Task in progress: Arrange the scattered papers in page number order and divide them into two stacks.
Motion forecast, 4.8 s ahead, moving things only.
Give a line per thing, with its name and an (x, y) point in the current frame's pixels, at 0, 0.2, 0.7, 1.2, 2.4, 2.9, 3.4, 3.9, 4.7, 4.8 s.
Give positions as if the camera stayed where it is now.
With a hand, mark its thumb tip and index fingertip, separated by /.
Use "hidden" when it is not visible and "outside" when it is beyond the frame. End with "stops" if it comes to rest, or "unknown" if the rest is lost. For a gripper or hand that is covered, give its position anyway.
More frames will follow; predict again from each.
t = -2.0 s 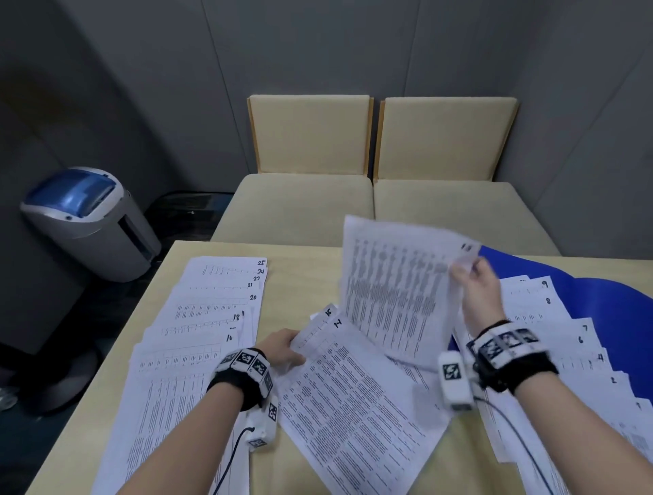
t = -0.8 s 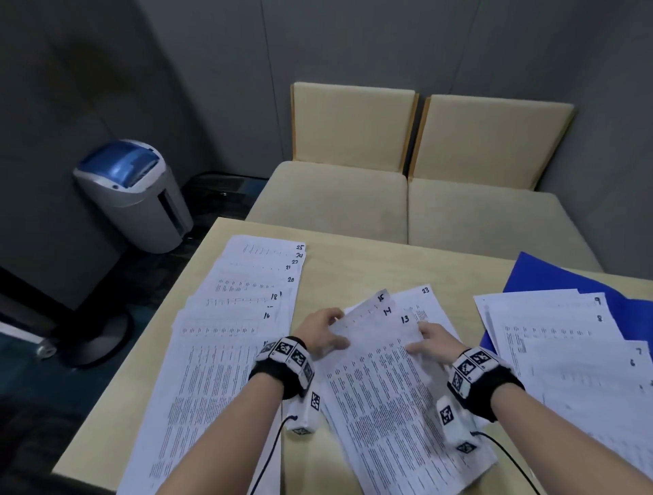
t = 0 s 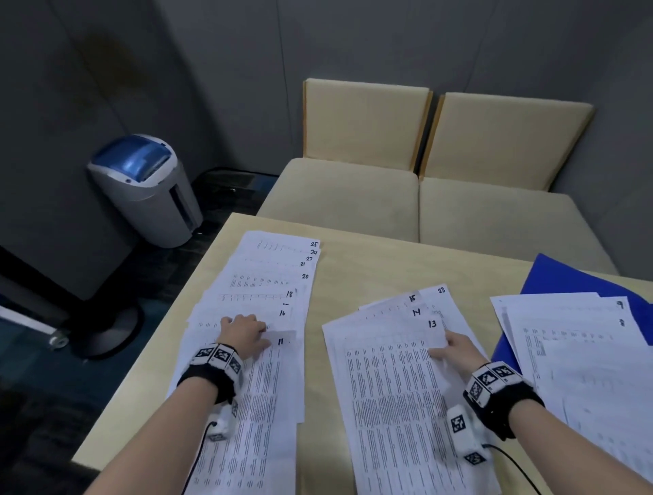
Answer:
stack of printed pages up to 25: (253, 352) (253, 352) (244, 338) (254, 338) (254, 294) (254, 294) (241, 324) (252, 353) (262, 324) (262, 324)
printed sheets numbered 13-15: (393, 398) (390, 398) (365, 340) (306, 392) (277, 395) (280, 391) (329, 396) (255, 408) hidden hidden
printed sheet numbered 23: (444, 311) (444, 311) (444, 311) (444, 311) (444, 311) (444, 311) (444, 311) (444, 311) (416, 358) (419, 353)
left hand: (269, 338)/(258, 339) (268, 339)/(261, 337) (251, 355)/(246, 348) (274, 345)/(269, 339) (231, 338)/(212, 342) (236, 342)/(231, 345) (248, 343)/(251, 321) (232, 362)/(213, 324) (273, 276)/(278, 260) (273, 270)/(276, 253)
right hand: (427, 353)/(428, 348) (428, 356)/(423, 345) (406, 305)/(403, 289) (319, 362)/(309, 355) (331, 363)/(317, 348) (335, 362)/(338, 336) (367, 365)/(374, 338) (296, 382)/(302, 366) (438, 340)/(470, 325) (445, 335)/(465, 322)

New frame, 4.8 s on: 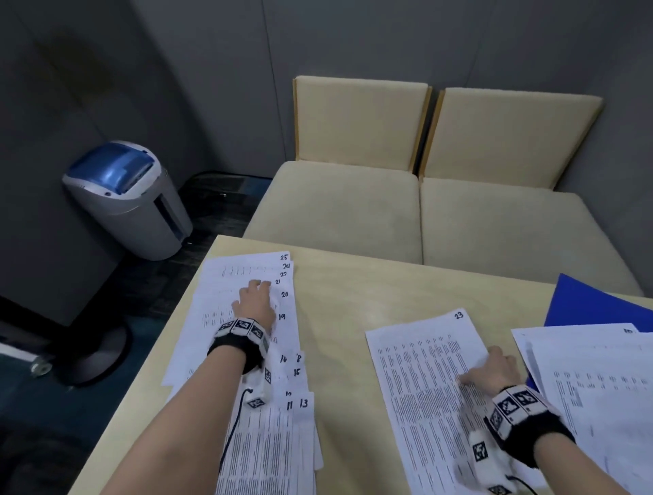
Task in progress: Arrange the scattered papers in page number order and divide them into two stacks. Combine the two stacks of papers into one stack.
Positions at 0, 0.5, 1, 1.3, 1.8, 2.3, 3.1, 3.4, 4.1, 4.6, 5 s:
stack of printed pages 1-10: (600, 393) (600, 393) (600, 393) (600, 393) (600, 393) (600, 393) outside (606, 478) (561, 432) (535, 323) (504, 335)
printed sheet numbered 23: (434, 400) (406, 276) (378, 243) (300, 268) (266, 264) hidden hidden hidden hidden hidden hidden
left hand: (265, 306)/(267, 284) (266, 302)/(268, 260) (267, 293)/(270, 288) (259, 296)/(259, 293) (262, 292)/(263, 284) (277, 314)/(263, 304) (578, 466)/(573, 462) (604, 491)/(580, 474) (586, 434)/(590, 401) (560, 357)/(598, 332) (550, 360)/(594, 348)
right hand: (463, 379)/(485, 361) (447, 287)/(446, 275) (406, 274)/(405, 268) (332, 291)/(325, 276) (294, 310)/(290, 316) (322, 325)/(311, 322) outside outside outside outside (621, 380)/(608, 370)

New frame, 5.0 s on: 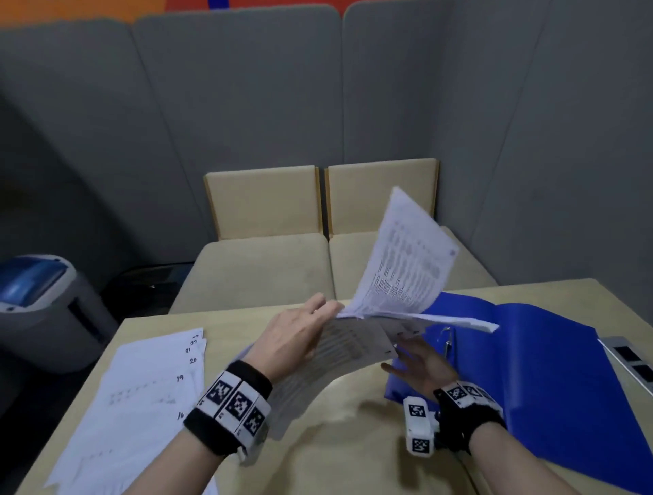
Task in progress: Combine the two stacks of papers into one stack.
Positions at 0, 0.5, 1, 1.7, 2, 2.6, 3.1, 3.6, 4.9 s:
stack of printed pages 1-10: (352, 337) (323, 309) (306, 342) (302, 341) (291, 342) (300, 374) (300, 437) (286, 420) (286, 420)
stack of printed pages up to 25: (133, 408) (133, 408) (133, 408) (133, 408) (133, 408) (133, 408) (133, 408) (152, 459) (200, 437)
left hand: (320, 330)/(337, 314) (282, 317)/(271, 306) (283, 337)/(262, 320) (275, 350)/(266, 333) (276, 346)/(268, 332) (277, 353)/(278, 346) (169, 492)/(164, 454) (158, 433)/(161, 419) (162, 438)/(165, 419)
right hand: (397, 339)/(401, 337) (363, 322)/(364, 315) (347, 326)/(362, 313) (353, 325)/(366, 302) (346, 307)/(338, 274) (369, 327)/(365, 315) (328, 381)/(339, 353) (222, 472)/(242, 440) (250, 431)/(267, 406)

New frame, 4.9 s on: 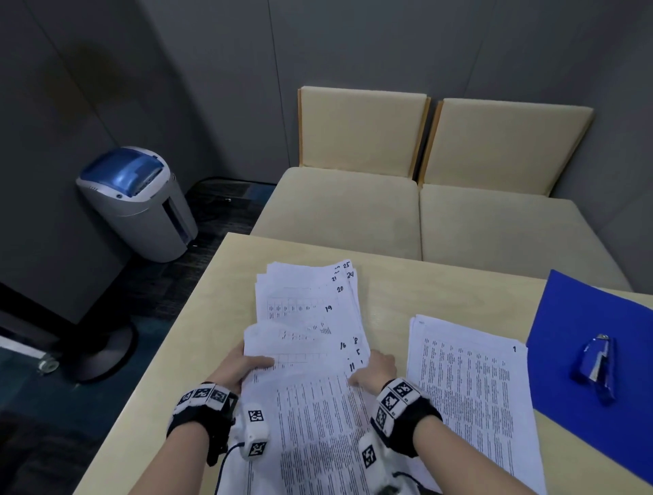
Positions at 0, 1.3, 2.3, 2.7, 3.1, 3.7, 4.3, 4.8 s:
stack of printed pages up to 25: (306, 373) (338, 367) (359, 294) (363, 339) (352, 346) (357, 360) (359, 342) (354, 336)
left hand: (276, 367)/(272, 345) (284, 342)/(281, 304) (295, 283)/(264, 270) (299, 288)/(276, 269) (292, 280)/(264, 257) (275, 223)/(265, 242) (290, 253)/(269, 230) (285, 289)/(272, 271)
right hand: (356, 382)/(370, 360) (366, 337)/(374, 307) (355, 286)/(365, 265) (363, 275)/(382, 254) (368, 269)/(371, 253) (391, 272)/(366, 233) (401, 254)/(396, 229) (374, 273)/(380, 258)

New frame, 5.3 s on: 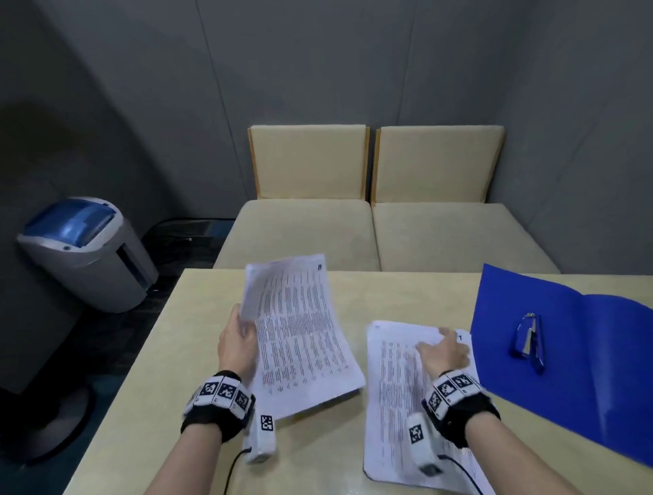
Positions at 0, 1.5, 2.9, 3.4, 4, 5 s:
stack of printed pages 1-10: (416, 403) (384, 369) (406, 354) (425, 367) (408, 358) (415, 363)
stack of printed pages up to 25: (298, 335) (360, 369) hidden hidden hidden hidden
left hand: (251, 322)/(259, 309) (316, 347)/(320, 324) (341, 274)/(328, 275) (387, 284)/(398, 279) (328, 306)/(319, 296) (329, 284)/(325, 300)
right hand: (418, 344)/(436, 331) (421, 358)/(417, 341) (448, 296)/(426, 259) (428, 302)/(415, 278) (440, 337)/(439, 325) (466, 333)/(455, 319)

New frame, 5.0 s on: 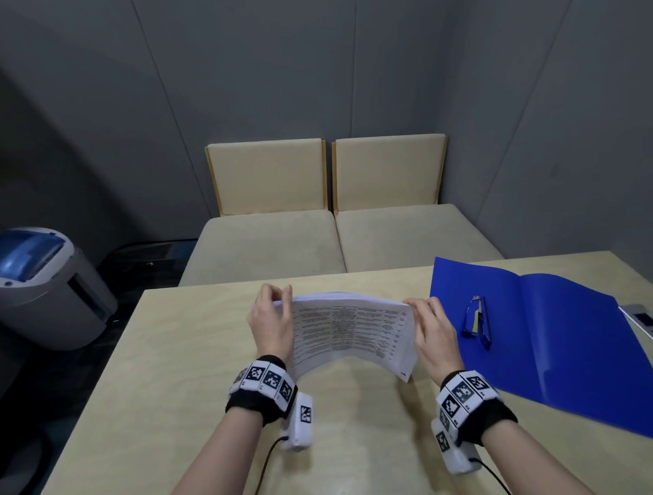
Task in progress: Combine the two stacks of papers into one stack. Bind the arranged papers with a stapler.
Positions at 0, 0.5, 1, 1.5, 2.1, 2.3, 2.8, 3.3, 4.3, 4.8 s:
stack of printed pages 1-10: (350, 332) (342, 336) (352, 317) (346, 321) (342, 316) (343, 317) (369, 421) stops
blue stapler: (476, 320) (476, 320) (476, 320) (476, 320) (476, 320) (476, 320) (476, 320) (476, 320) (475, 303) (392, 277)
left hand: (287, 284)/(285, 300) (378, 305)/(380, 297) (325, 283)/(322, 270) (311, 322)/(304, 312) (308, 322)/(306, 312) (310, 321)/(309, 311) (336, 411)/(335, 405) (312, 349)/(314, 355) (312, 360)/(310, 358) (315, 360)/(314, 356)
right hand: (414, 315)/(404, 304) (419, 311)/(406, 301) (403, 309)/(406, 288) (377, 302)/(380, 291) (400, 293)/(379, 258) (407, 287)/(385, 259) (411, 349)/(388, 341) (404, 351)/(383, 343) (457, 320)/(468, 309) (391, 279)/(403, 274)

